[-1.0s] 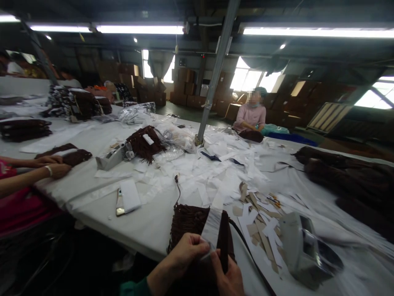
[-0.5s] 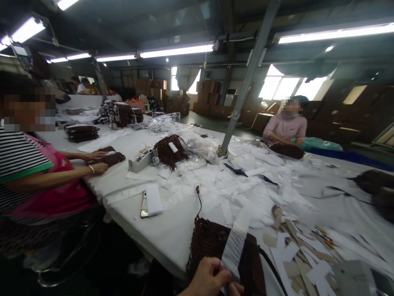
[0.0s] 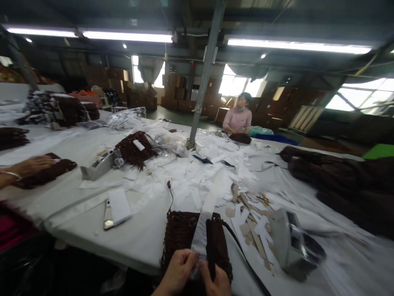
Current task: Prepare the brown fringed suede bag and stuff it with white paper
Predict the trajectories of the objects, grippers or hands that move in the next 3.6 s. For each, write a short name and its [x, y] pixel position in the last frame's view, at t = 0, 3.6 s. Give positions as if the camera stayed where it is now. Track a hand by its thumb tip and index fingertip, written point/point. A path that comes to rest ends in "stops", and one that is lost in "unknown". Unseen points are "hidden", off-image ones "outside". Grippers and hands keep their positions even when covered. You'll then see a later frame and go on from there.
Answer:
brown fringed suede bag: [195, 245] [195, 236]
white paper strip: [203, 226] [208, 212]
right hand: [202, 257]/[199, 272] [220, 212]/[211, 210]

